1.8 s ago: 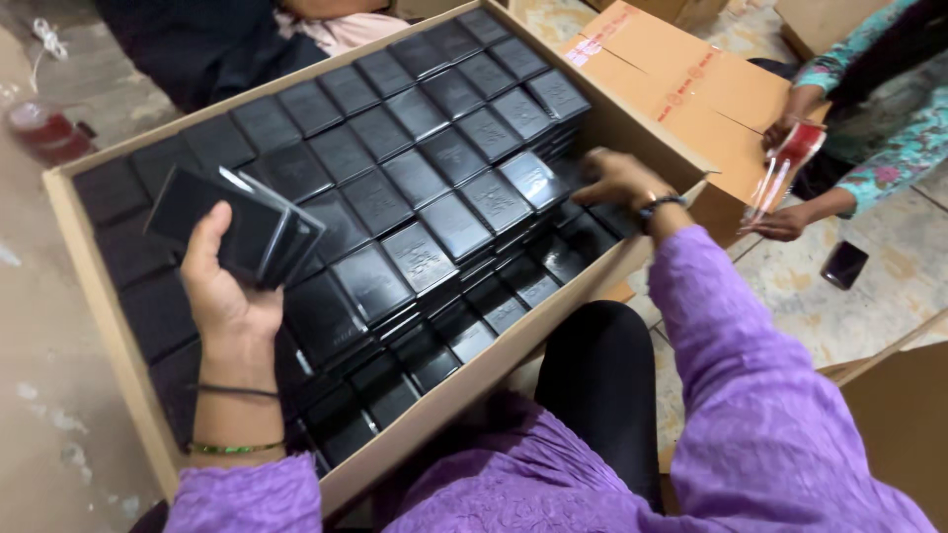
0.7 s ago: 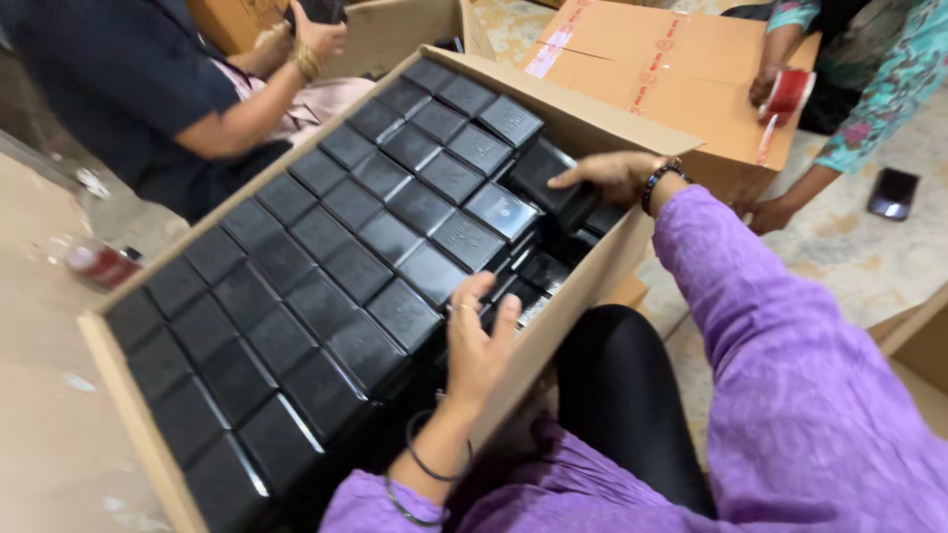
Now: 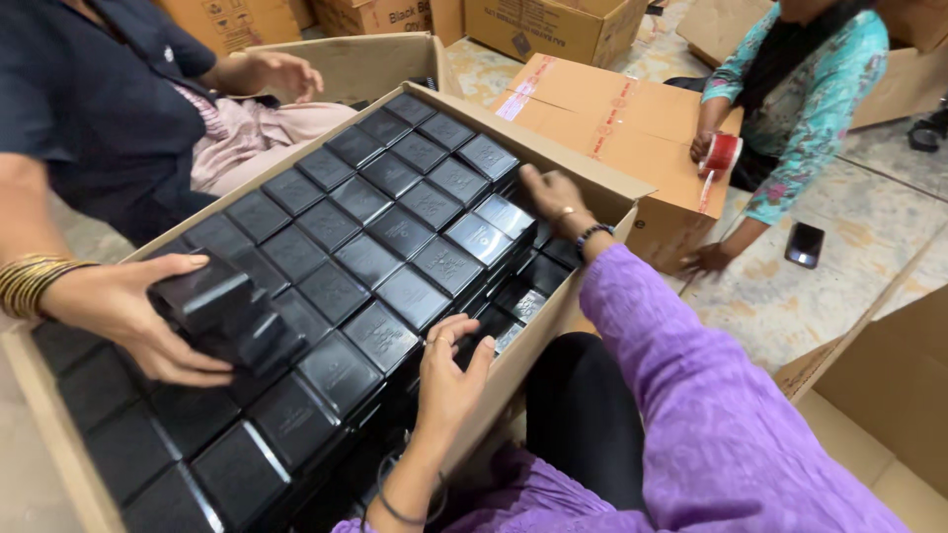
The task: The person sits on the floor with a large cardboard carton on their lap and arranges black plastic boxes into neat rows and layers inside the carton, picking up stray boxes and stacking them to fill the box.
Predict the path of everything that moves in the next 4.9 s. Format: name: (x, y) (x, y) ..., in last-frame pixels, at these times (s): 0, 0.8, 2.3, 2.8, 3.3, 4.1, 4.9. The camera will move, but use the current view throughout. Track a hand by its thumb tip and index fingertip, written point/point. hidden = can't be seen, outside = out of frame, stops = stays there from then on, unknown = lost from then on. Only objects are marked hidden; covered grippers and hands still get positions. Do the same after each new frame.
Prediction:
stack of black plastic boxes: (222, 314) (238, 296) (222, 331) (323, 310) (449, 283) (573, 167) (563, 179)
left hand: (490, 343)/(474, 325) (183, 320)/(177, 324) (224, 323)/(182, 305) unknown
right hand: (517, 168)/(531, 191) (218, 317)/(243, 248) (256, 361)/(241, 258) (300, 447)/(323, 286) (441, 342)/(487, 228) (572, 155)/(614, 193) (567, 166)/(581, 203)

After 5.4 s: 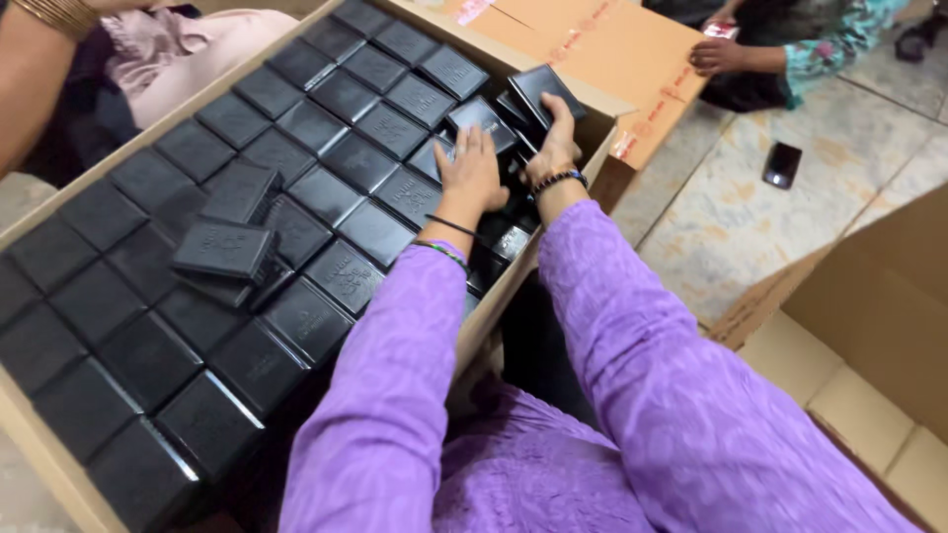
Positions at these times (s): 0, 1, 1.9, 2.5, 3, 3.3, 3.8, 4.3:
stack of black plastic boxes: (541, 101) (504, 112) (503, 112) hidden hidden hidden hidden hidden
black plastic box: hidden (186, 241) (327, 203) (506, 91) (502, 102) (502, 102) (502, 102) hidden
stack of black plastic boxes: (225, 259) (225, 259) (225, 259) (225, 259) (225, 259) (229, 245) (126, 305) outside
left hand: (502, 190)/(482, 119) (496, 186)/(474, 138) (332, 257)/(311, 167) (279, 338)/(218, 289) (207, 264)/(219, 272) (226, 255)/(251, 260) (135, 276)/(155, 264) outside
right hand: (543, 93)/(539, 117) (536, 72)/(537, 126) (386, 244)/(382, 156) (511, 119)/(527, 89) (214, 219)/(206, 177) (238, 233)/(285, 201) (196, 239)/(202, 224) unknown

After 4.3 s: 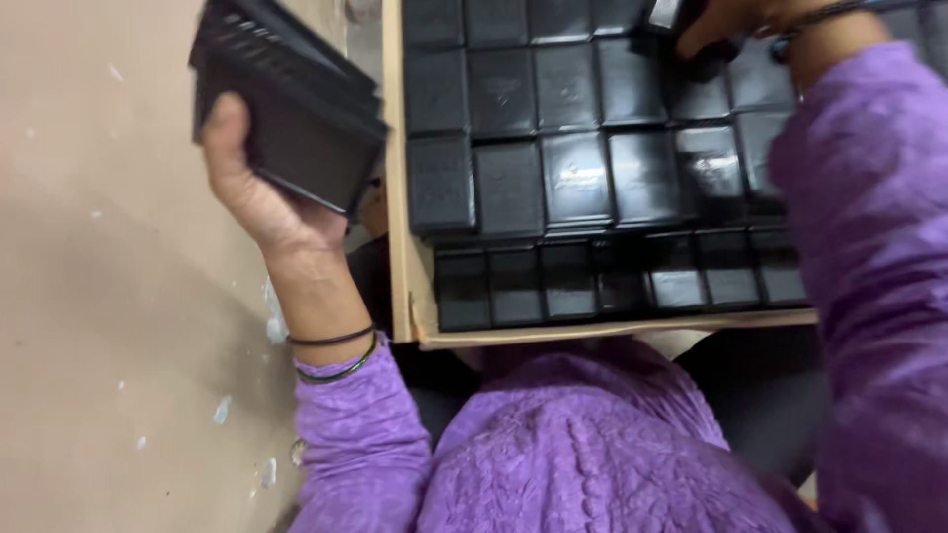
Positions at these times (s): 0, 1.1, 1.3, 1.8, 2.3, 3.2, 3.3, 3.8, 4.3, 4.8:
stack of black plastic boxes: (289, 104) (253, 188) (265, 207) (511, 300) (523, 294) (478, 278) (471, 280) (456, 281) stops
black plastic box: hidden (514, 283) (488, 277) (457, 300) (457, 300) hidden hidden hidden hidden hidden
stack of black plastic boxes: hidden hidden hidden hidden (475, 101) (475, 101) (475, 101) (475, 101) (488, 38) (357, 452)
left hand: (228, 103)/(261, 54) (218, 176)/(245, 149) (231, 201)/(264, 161) (448, 260)/(380, 197) (444, 259)/(409, 212) (438, 266)/(407, 221) (440, 265)/(407, 221) (392, 128)/(368, 84) outside (321, 477)/(329, 415)

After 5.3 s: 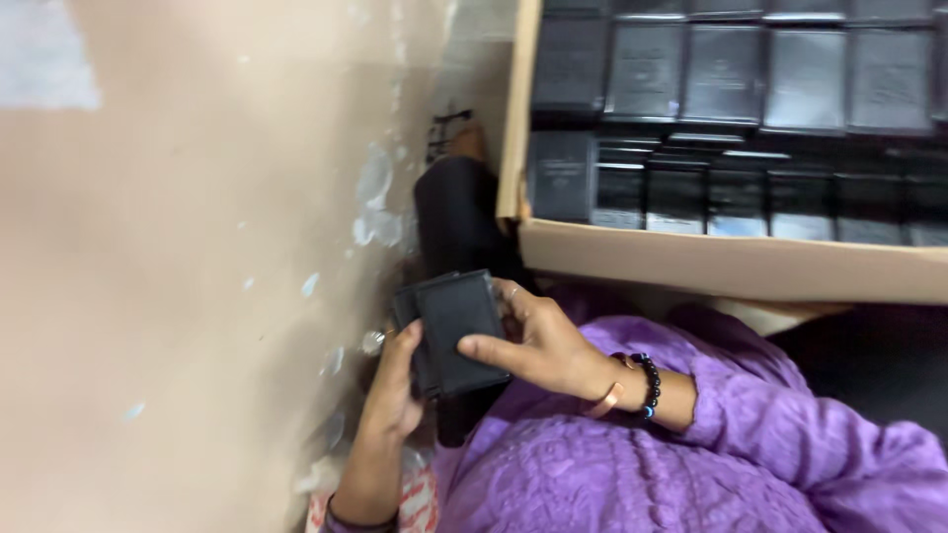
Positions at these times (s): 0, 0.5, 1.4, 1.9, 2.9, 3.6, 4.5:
stack of black plastic boxes: (452, 333) (455, 343) (477, 348) (743, 183) (625, 191) stops
stack of black plastic boxes: hidden hidden hidden hidden outside outside (425, 308)
left hand: (418, 322)/(431, 301) (434, 334)/(424, 295) (526, 410)/(447, 318) (581, 161)/(565, 103) (579, 178)/(561, 123) outside (394, 291)/(397, 263)
right hand: (472, 344)/(480, 280) (574, 158)/(616, 133) (516, 415)/(495, 288) (754, 130)/(725, 140) (627, 200)/(676, 236) outside (505, 299)/(504, 254)

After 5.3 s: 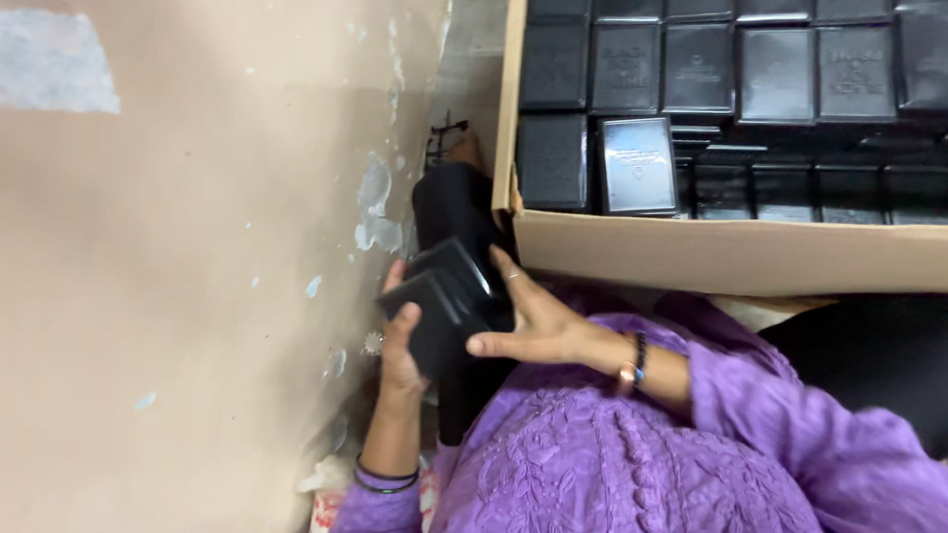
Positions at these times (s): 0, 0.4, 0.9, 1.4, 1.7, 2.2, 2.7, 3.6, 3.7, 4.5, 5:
stack of black plastic boxes: (441, 308) (483, 323) (830, 142) (720, 181) (687, 187) (697, 181) stops
left hand: (413, 312)/(404, 263) (488, 374)/(423, 269) (708, 198)/(681, 85) (675, 162)/(644, 103) (701, 170)/(656, 100) (687, 189)/(677, 162) (690, 208)/(678, 204) (678, 206)/(673, 197) (678, 204)/(674, 194) (692, 63)/(661, 30) outside
right hand: (470, 357)/(495, 240) (497, 404)/(499, 256) (844, 133)/(799, 149) (722, 186)/(699, 199) (687, 193)/(708, 201) (734, 175)/(738, 164) (722, 214)/(726, 216) (772, 209)/(772, 203) (780, 203)/(780, 202) outside/(932, 8) outside

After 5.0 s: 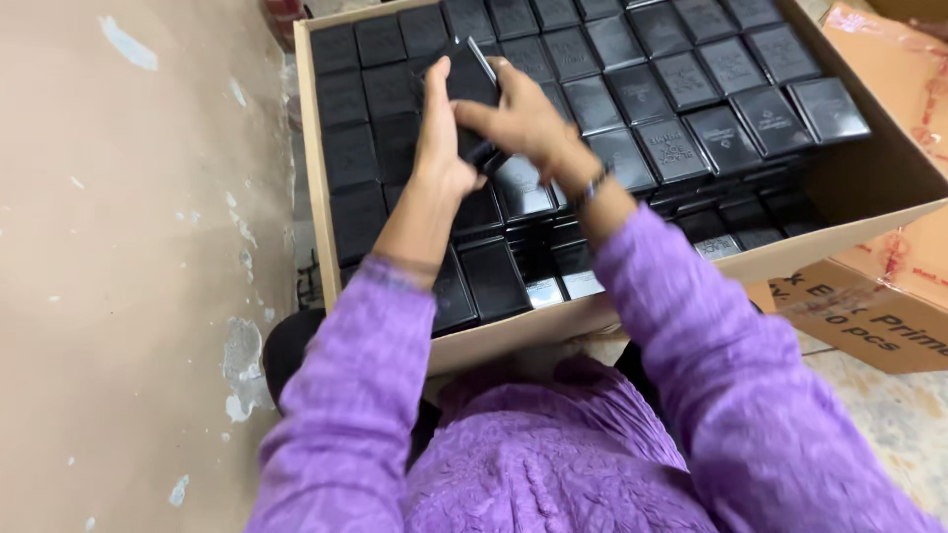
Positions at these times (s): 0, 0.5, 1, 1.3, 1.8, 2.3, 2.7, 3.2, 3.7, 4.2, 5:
stack of black plastic boxes: (468, 96) (400, 241) (345, 241) (332, 265) (316, 292) (247, 379) (336, 353) (643, 376) (666, 385) (542, 261) (537, 267)
black plastic box: hidden (434, 289) (532, 224) (495, 262) (488, 269) stops
black plastic box: (457, 148) (457, 148) (457, 148) (457, 148) (457, 148) (580, 233) (556, 251) hidden hidden hidden hidden
left hand: (443, 61)/(481, 89) (373, 240)/(404, 217) (325, 254)/(337, 219) (301, 281)/(309, 243) (286, 311)/(302, 274) (204, 407)/(245, 359) (297, 381)/(321, 333) (639, 447)/(591, 311) (655, 457)/(634, 327) (451, 286)/(410, 243) (459, 288)/(434, 258)
right hand: (451, 111)/(478, 62) (425, 313)/(445, 242) (539, 237)/(560, 207) (474, 294)/(488, 243) (502, 179)/(475, 127) (577, 246)/(605, 208) (530, 265)/(574, 253) (621, 439)/(677, 329) (644, 431)/(711, 343) (540, 255)/(567, 263) (591, 232)/(610, 231)

